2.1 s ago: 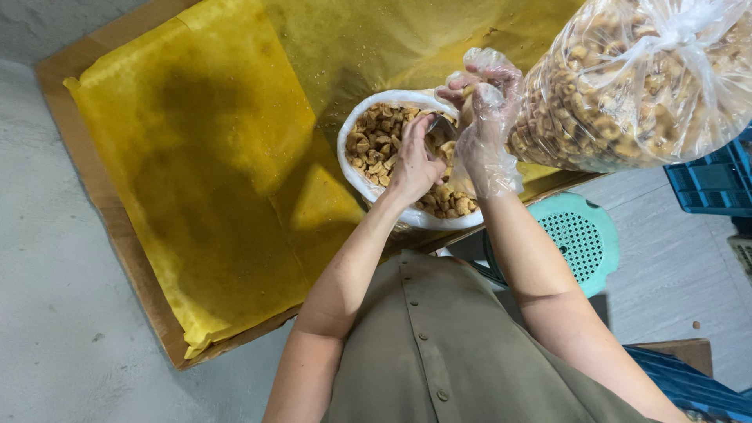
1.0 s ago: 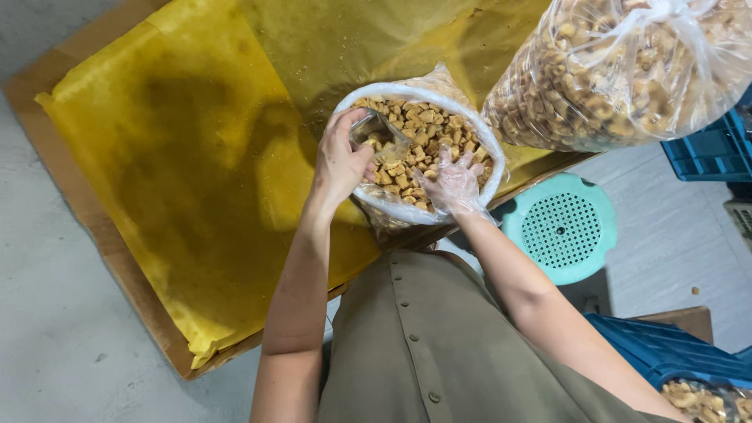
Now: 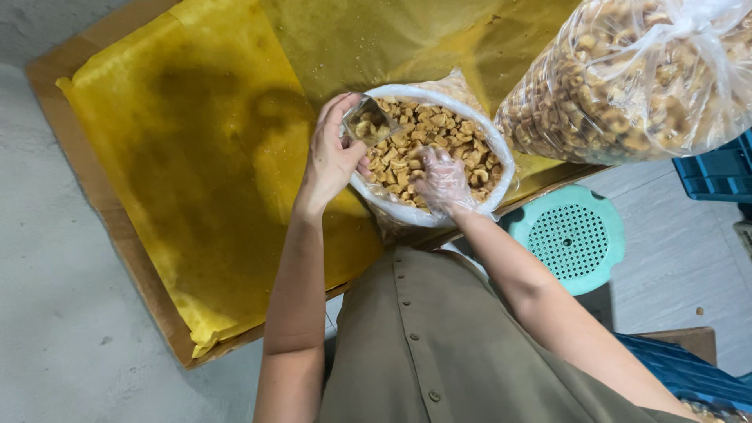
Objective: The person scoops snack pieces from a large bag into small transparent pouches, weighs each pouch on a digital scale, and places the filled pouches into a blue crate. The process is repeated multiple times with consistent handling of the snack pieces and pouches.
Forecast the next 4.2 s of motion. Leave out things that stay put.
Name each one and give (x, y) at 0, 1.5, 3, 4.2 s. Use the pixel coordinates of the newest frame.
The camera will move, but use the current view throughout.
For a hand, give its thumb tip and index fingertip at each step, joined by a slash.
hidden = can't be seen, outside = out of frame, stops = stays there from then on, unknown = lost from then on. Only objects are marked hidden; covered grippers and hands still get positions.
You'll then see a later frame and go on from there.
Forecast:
clear stand-up pouch with silver back: (370, 123) (434, 136) (393, 144) (424, 144)
left hand: (358, 145)/(356, 97) (433, 171)/(415, 123) (379, 172)/(391, 122) (411, 156)/(419, 118)
right hand: (417, 182)/(425, 149) (460, 128)/(476, 92) (428, 184)/(424, 155) (466, 139)/(465, 129)

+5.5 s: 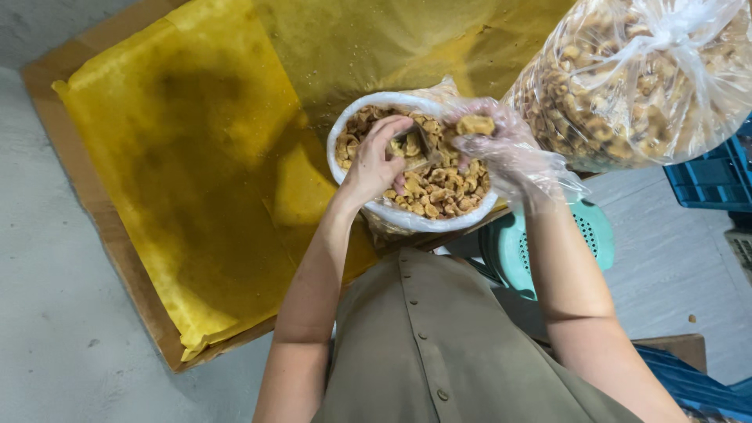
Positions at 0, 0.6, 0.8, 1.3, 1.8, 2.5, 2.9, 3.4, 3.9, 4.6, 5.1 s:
clear stand-up pouch with silver back: (412, 146) (411, 154) (397, 147) (391, 146) (480, 173) outside outside outside outside outside (669, 379)
left hand: (397, 162)/(409, 124) (391, 163)/(402, 128) (378, 159)/(386, 125) (369, 154)/(379, 118) (459, 175)/(490, 148) outside outside outside outside outside outside
right hand: (452, 147)/(454, 122) (463, 130)/(462, 116) (467, 132)/(465, 123) (491, 158)/(489, 151) (565, 240)/(567, 230) outside outside outside outside outside (623, 382)/(613, 353)

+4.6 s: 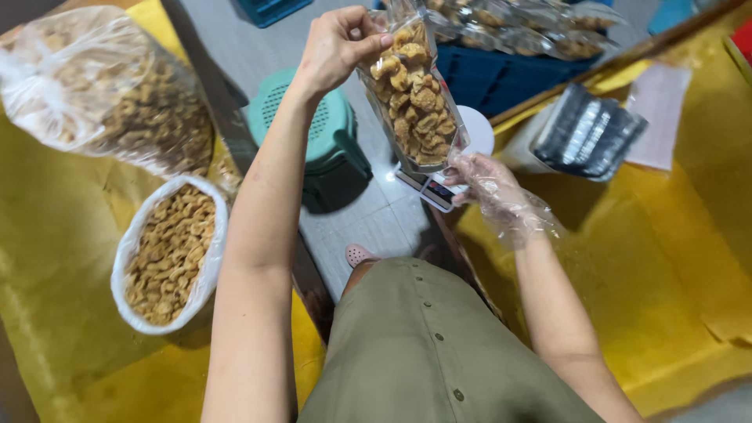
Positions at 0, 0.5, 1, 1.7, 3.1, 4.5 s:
clear stand-up pouch with silver back: (411, 94) (245, 169) (187, 260) (164, 278) (222, 328) (355, 235)
left hand: (388, 40)/(370, 44) (181, 159)/(194, 155) (124, 279)/(130, 285) outside (146, 319)/(129, 306) (318, 187)/(332, 179)
right hand: (462, 164)/(453, 161) (309, 168)/(290, 175) (229, 234)/(222, 243) (196, 261)/(187, 270) (174, 284)/(173, 285) (353, 168)/(345, 166)

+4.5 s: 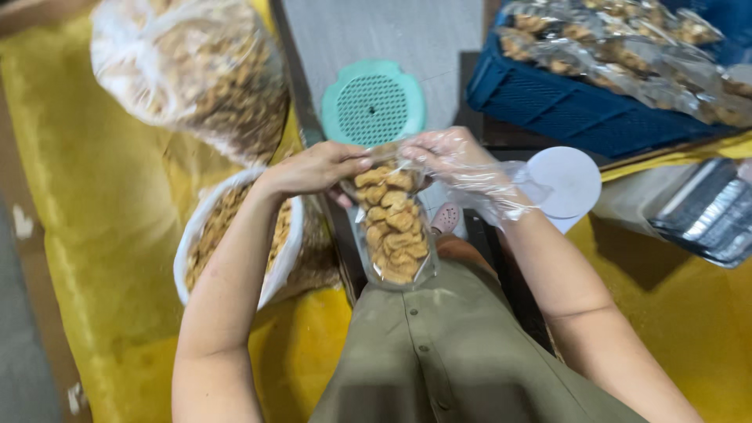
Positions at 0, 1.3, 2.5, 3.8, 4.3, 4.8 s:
clear stand-up pouch with silver back: (394, 217) (638, 112) hidden hidden hidden hidden
clear stand-up pouch with silver back: hidden hidden (638, 152) (144, 259) (151, 264) (99, 260)
left hand: (370, 164)/(381, 159) (622, 139)/(625, 120) (605, 145)/(607, 146) (187, 282)/(181, 276) (184, 272)/(158, 257) (170, 279)/(123, 297)
right hand: (406, 152)/(397, 149) (668, 129)/(683, 97) outside (178, 282)/(179, 281) (150, 258)/(153, 254) (136, 273)/(113, 274)

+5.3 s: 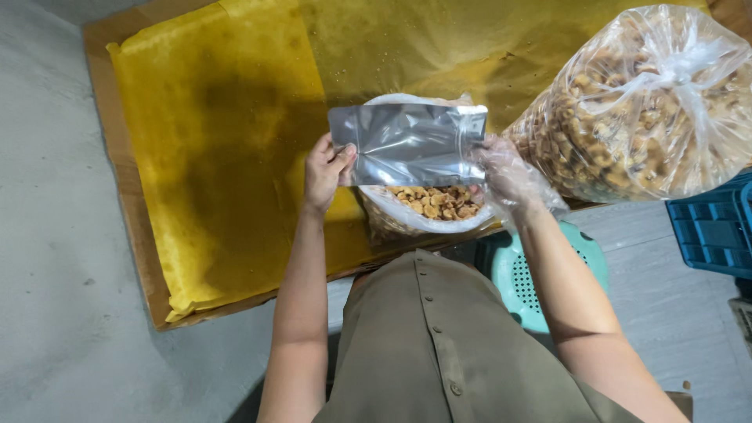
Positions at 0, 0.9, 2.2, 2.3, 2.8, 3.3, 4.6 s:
clear stand-up pouch with silver back: (409, 145) (403, 125) (403, 136) (403, 139) (406, 129) (407, 131) (413, 129)
left hand: (350, 149)/(342, 137) (333, 124)/(341, 122) (360, 134)/(354, 111) (361, 135)/(352, 111) (319, 123)/(338, 119) (329, 132)/(343, 124) (358, 140)/(362, 126)
right hand: (474, 151)/(470, 146) (448, 153)/(440, 150) (434, 156)/(426, 154) (435, 156)/(427, 153) (469, 151)/(466, 148) (462, 155)/(457, 153) (450, 156)/(443, 155)

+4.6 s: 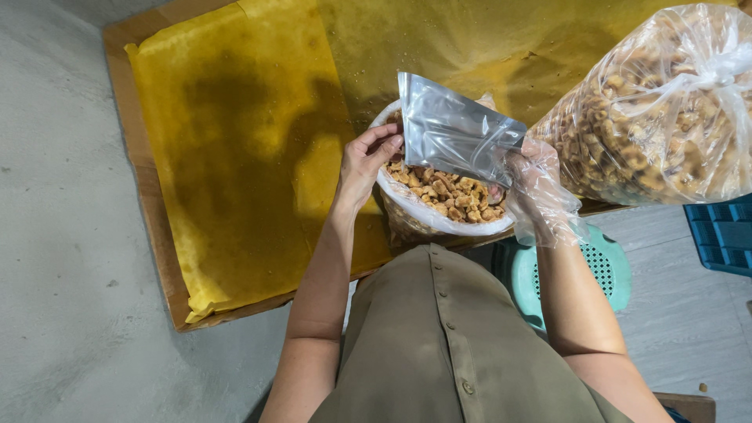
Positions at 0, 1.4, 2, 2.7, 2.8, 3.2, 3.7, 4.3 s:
clear stand-up pouch with silver back: (458, 129) (448, 136) (482, 131) (410, 72) (377, 84) (366, 108) (376, 122) (409, 131)
left hand: (399, 143)/(400, 128) (388, 147)/(387, 138) (398, 124)/(402, 125) (394, 79)/(405, 57) (360, 93)/(373, 61) (339, 118)/(357, 82) (346, 129)/(367, 97) (383, 144)/(407, 107)
right hand: (499, 155)/(492, 154) (512, 156)/(507, 152) (542, 134)/(533, 132) (465, 81)/(457, 61) (437, 117)/(428, 104) (415, 165)/(414, 138) (405, 165)/(418, 134) (429, 177)/(433, 160)

